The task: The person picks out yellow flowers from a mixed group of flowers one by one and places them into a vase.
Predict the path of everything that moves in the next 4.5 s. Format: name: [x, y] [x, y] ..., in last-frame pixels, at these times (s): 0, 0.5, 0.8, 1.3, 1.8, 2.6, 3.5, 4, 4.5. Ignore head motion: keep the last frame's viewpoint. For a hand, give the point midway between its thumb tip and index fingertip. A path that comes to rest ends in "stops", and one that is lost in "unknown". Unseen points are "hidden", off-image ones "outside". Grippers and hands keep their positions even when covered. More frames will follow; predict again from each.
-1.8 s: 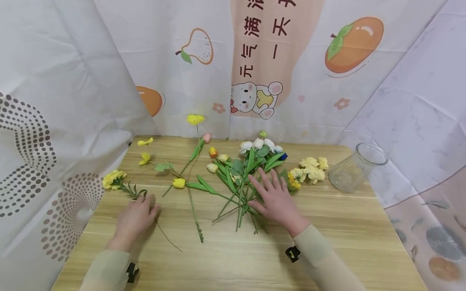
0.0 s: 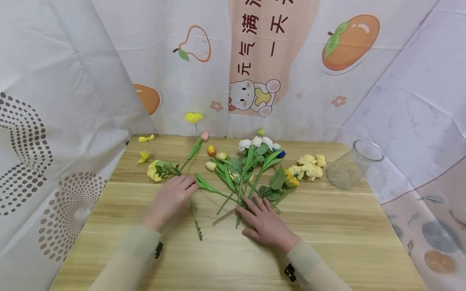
yellow carnation: [166, 171] [177, 178] [186, 180] [186, 181] [186, 180] [185, 185] [213, 148] [264, 137] [309, 117]
left hand: [197, 187] [218, 199] [226, 211] [202, 203] [180, 207] stops
right hand: [243, 221] [256, 210] [261, 206] [253, 201] [229, 206] [233, 194] [277, 161] [322, 141] [351, 134]

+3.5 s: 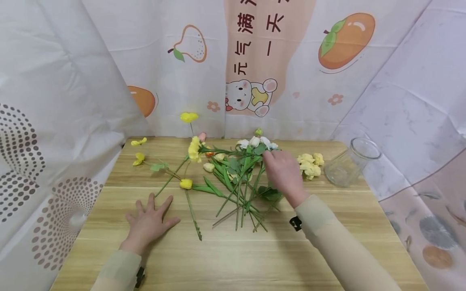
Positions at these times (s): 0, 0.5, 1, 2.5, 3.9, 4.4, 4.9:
yellow carnation: [210, 150] [262, 137] [306, 116] [345, 106] stops
sunflower: [272, 192] [272, 192] [272, 192] [272, 192] [281, 180] [283, 178] [265, 156]
right hand: [276, 161] [320, 140] [348, 133] [316, 153] [264, 198] [265, 189] [265, 182]

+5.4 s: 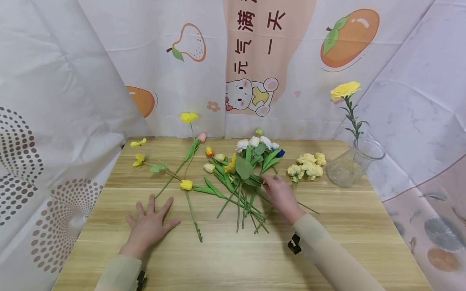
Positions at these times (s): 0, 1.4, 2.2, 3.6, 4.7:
sunflower: [244, 169] [271, 151] [334, 122] [359, 136] [357, 132]
right hand: [266, 183] [307, 148] [355, 134] [365, 165] [290, 199]

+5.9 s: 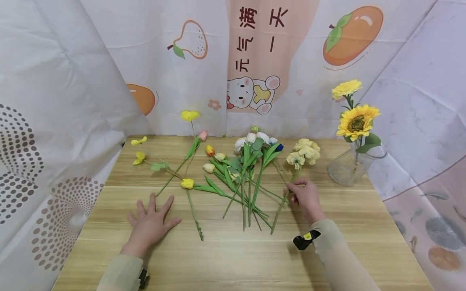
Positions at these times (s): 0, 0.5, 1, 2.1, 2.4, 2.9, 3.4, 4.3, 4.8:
pale yellow rose spray: [301, 158] [298, 140] [274, 123] [241, 164] [241, 156] [237, 153] [235, 148] [267, 142] [311, 137]
right hand: [296, 184] [297, 177] [292, 171] [283, 181] [286, 175] [291, 168] [293, 166] [335, 146] [354, 144]

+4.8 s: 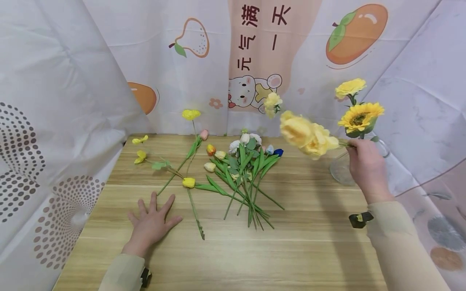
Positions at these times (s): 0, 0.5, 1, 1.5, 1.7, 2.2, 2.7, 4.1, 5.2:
pale yellow rose spray: [313, 137] [360, 115] [398, 106] [402, 122] [393, 125] [380, 127] [394, 128] [381, 124] [381, 124]
right hand: [357, 144] [377, 139] [389, 141] [386, 152] [384, 153] [383, 149] [383, 156] [295, 187] [271, 197]

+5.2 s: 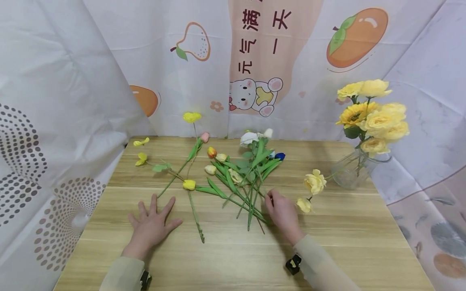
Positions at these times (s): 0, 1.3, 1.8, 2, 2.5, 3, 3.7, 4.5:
white flower bunch with leaves: [254, 149] [277, 151] stops
branching yellow poppy stem: [178, 175] [178, 175] [178, 175] [178, 175] [179, 175] [183, 174] [180, 162] [208, 154]
right hand: [272, 200] [308, 207] [295, 204] [278, 201] [250, 202] [250, 208] [257, 205] [266, 191]

